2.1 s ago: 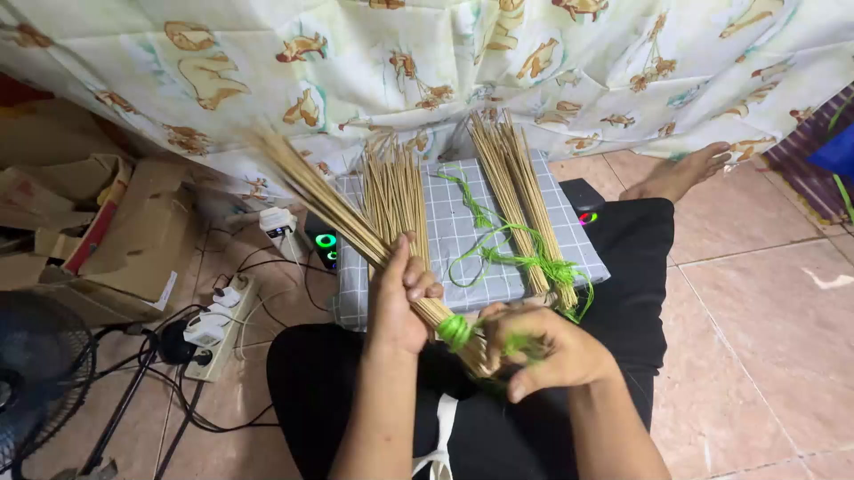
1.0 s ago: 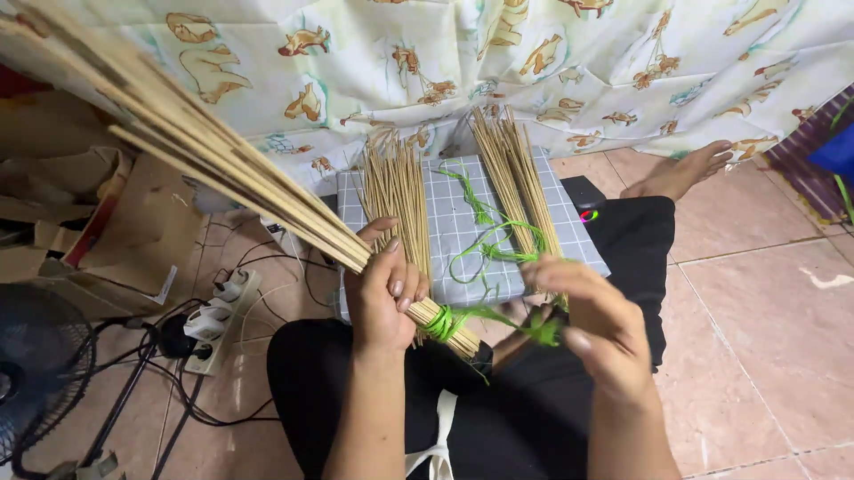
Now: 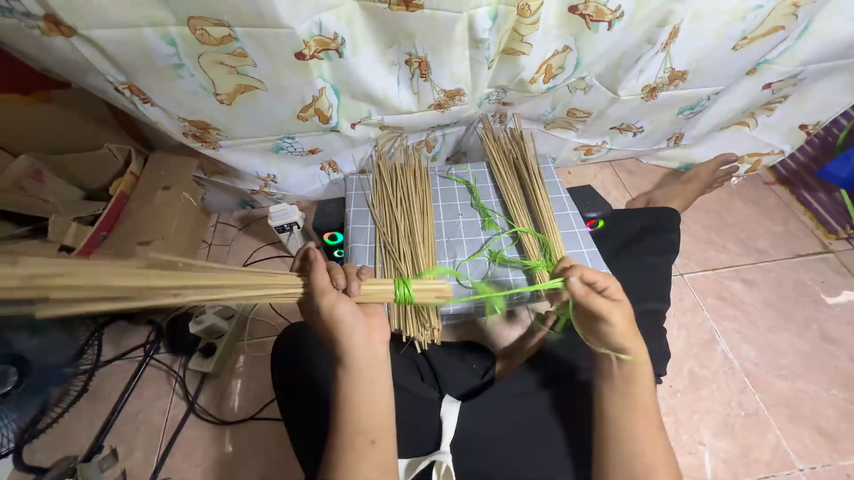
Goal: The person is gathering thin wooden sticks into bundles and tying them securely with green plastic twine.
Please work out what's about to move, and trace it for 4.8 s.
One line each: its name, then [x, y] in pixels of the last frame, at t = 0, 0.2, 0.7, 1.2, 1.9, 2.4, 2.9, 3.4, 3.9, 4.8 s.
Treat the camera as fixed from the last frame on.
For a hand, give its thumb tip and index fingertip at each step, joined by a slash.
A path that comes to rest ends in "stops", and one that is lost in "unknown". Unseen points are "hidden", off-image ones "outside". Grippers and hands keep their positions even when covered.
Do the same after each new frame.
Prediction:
bundle of thin wooden sticks: [240, 285] [261, 292] [241, 291] [239, 290] [388, 247] [421, 253] [420, 243] [413, 239] stops
green plastic twine: [480, 292] [495, 291] [518, 298] [471, 287] [482, 178] [484, 201] stops
left hand: [309, 252]/[306, 247] [309, 256]/[317, 250] [292, 259]/[309, 248] [294, 259]/[312, 248] [421, 253]/[427, 272] [453, 267]/[447, 274] [447, 257]/[434, 257] [433, 259]/[405, 244] [423, 260]/[395, 240] [420, 256]/[411, 241]
right hand: [572, 278]/[566, 298] [598, 261]/[591, 287] [650, 253]/[646, 250] [500, 302]/[487, 288] [506, 176]/[508, 172] [474, 279]/[502, 244] [424, 337]/[455, 280] [440, 307]/[452, 286] [433, 323]/[433, 299] [434, 320]/[444, 289]

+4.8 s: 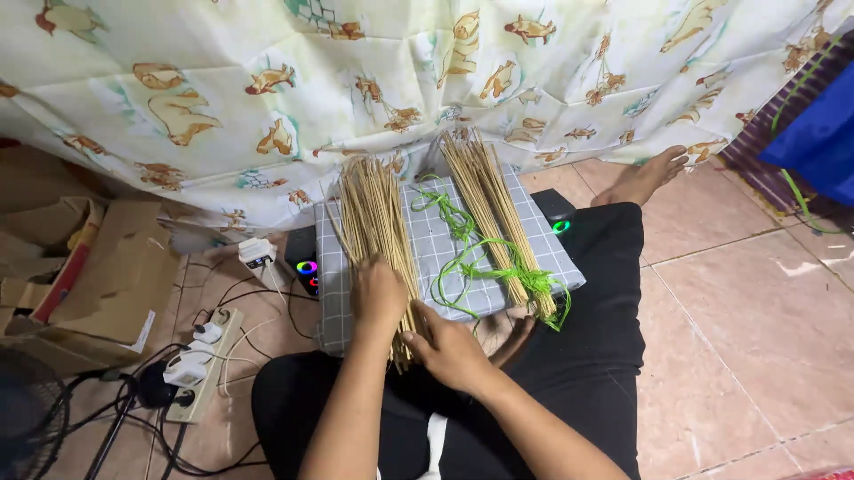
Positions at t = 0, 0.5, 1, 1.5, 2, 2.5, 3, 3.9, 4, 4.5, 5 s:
green plastic twine: [540, 285] [540, 285] [540, 285] [540, 285] [540, 285] [540, 285] [540, 285] [540, 285] [540, 285] [540, 285] [545, 268]
left hand: [390, 274]/[381, 260] [411, 263]/[376, 245] [414, 266]/[388, 251] [416, 268]/[400, 256] [408, 273]/[395, 255] [416, 271]/[389, 254] [408, 276]/[384, 255] [422, 269]/[387, 250] [425, 267]/[390, 241] [424, 279]/[396, 259] [424, 277]/[396, 258]
right hand: [408, 338]/[416, 305] [411, 329]/[414, 302] [420, 322]/[427, 298] [414, 322]/[422, 295] [417, 320]/[422, 295] [431, 310]/[432, 294] [429, 317]/[430, 292] [459, 308]/[464, 286] [496, 287]/[499, 272] [544, 257]/[548, 247] [526, 242]/[533, 233]

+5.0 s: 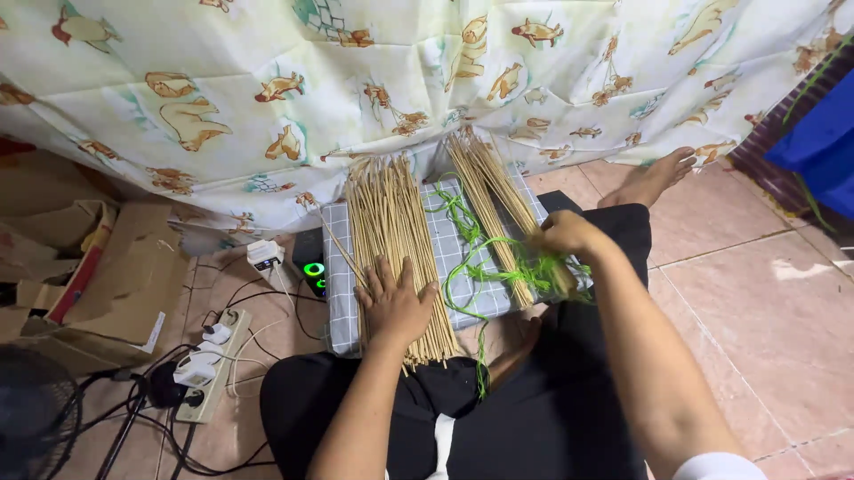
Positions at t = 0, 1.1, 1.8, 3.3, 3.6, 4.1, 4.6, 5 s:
bundle of thin wooden sticks: [520, 213] [480, 285] [236, 315] [267, 228] [286, 225] [346, 242] [346, 245] [336, 249]
green plastic twine: [554, 271] [595, 384] [438, 283] [437, 374] [432, 369] [439, 390] [446, 339] [457, 339]
left hand: [433, 280]/[405, 261] [503, 342]/[510, 308] [357, 264]/[365, 247] [335, 278]/[389, 234] [371, 258]/[394, 232] [399, 257]/[418, 247] [386, 247]/[405, 244] [371, 247]/[392, 243]
right hand: [535, 245]/[541, 236] [568, 401]/[555, 325] [419, 329]/[443, 250] [459, 347]/[451, 336] [449, 352]/[444, 341] [452, 350]/[450, 345] [478, 359]/[502, 351] [571, 346]/[529, 299]

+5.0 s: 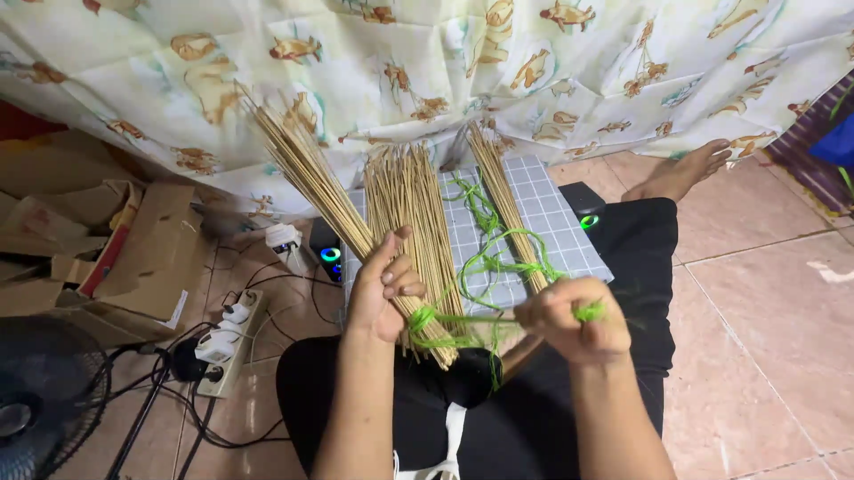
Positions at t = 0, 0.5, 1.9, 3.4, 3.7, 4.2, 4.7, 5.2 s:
bundle of thin wooden sticks: [354, 233] [264, 216] [305, 245] [273, 264] [228, 283] [272, 271] [402, 241] [402, 251]
green plastic twine: [474, 327] [442, 303] [484, 309] [456, 306] [472, 292] [532, 215] [495, 206] [495, 206]
left hand: [388, 233]/[409, 230] [357, 225]/[380, 223] [365, 239]/[389, 248] [339, 249]/[361, 257] [289, 249]/[316, 251] [354, 269]/[376, 273] [445, 270]/[453, 291] [427, 277]/[427, 275]
right hand: [589, 340]/[547, 291] [454, 334]/[455, 281] [498, 310]/[453, 286] [475, 314]/[455, 293] [507, 306]/[503, 305] [553, 203]/[543, 206] [446, 337]/[451, 273] [426, 338]/[446, 288]

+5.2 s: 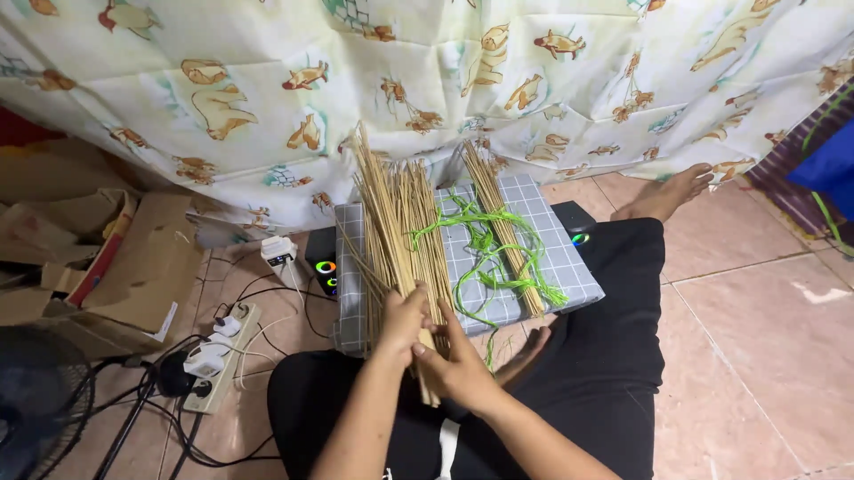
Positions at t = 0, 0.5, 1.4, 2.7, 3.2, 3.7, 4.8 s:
bundle of thin wooden sticks: [500, 229] [500, 229] [500, 229] [500, 229] [503, 225] [502, 219] [573, 226]
green plastic twine: [531, 285] [531, 285] [531, 285] [531, 285] [524, 283] [536, 255] [666, 269]
left hand: [422, 290]/[422, 288] [413, 263]/[378, 239] [373, 284]/[358, 290] [375, 278]/[374, 281] [377, 280]/[374, 281] [376, 281]/[374, 282] [370, 269]/[362, 263]
right hand: [421, 351]/[441, 302] [433, 347]/[441, 302] [464, 318]/[464, 303] [567, 283]/[566, 280] [531, 301]/[548, 279] [546, 281]/[555, 254] [686, 298]/[724, 298]

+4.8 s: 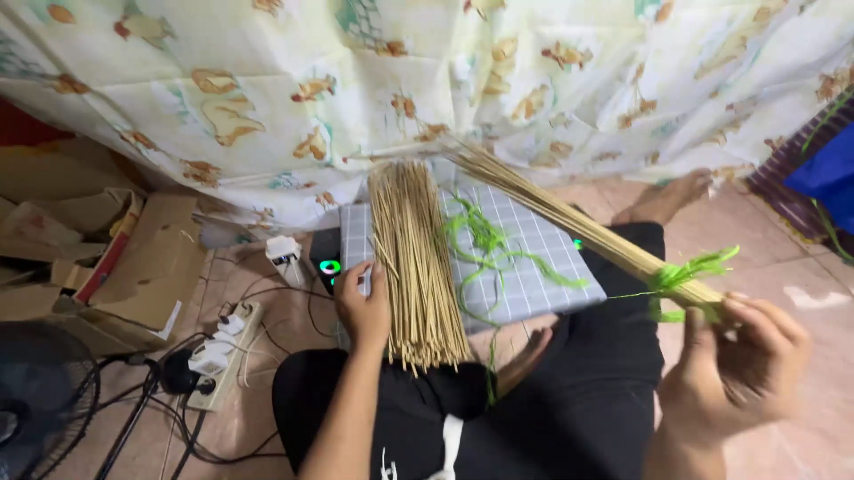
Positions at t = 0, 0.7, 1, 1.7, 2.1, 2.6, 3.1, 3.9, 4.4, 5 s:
bundle of thin wooden sticks: [587, 233] [339, 243] [338, 205] [322, 207] [329, 210] [354, 231] [330, 209] [243, 286] [237, 294] [232, 290]
green plastic twine: [683, 275] [454, 312] [446, 331] [427, 339] [437, 330] [455, 314] [439, 336] [419, 329] [420, 314] [441, 312]
left hand: [379, 271]/[371, 265] [414, 259]/[420, 239] [418, 256]/[422, 246] [401, 259]/[402, 294] [402, 255]/[395, 246] [418, 267]/[418, 252] [412, 271]/[407, 257] [349, 277]/[339, 278] [349, 278]/[342, 286] [338, 274]/[325, 280]
right hand: [694, 308]/[732, 309] [467, 343]/[480, 323] [476, 325]/[474, 298] [455, 357]/[461, 353] [472, 348]/[457, 333] [470, 313]/[467, 302] [460, 363]/[471, 360] [411, 337]/[407, 350] [421, 328]/[417, 347] [491, 305]/[492, 321]

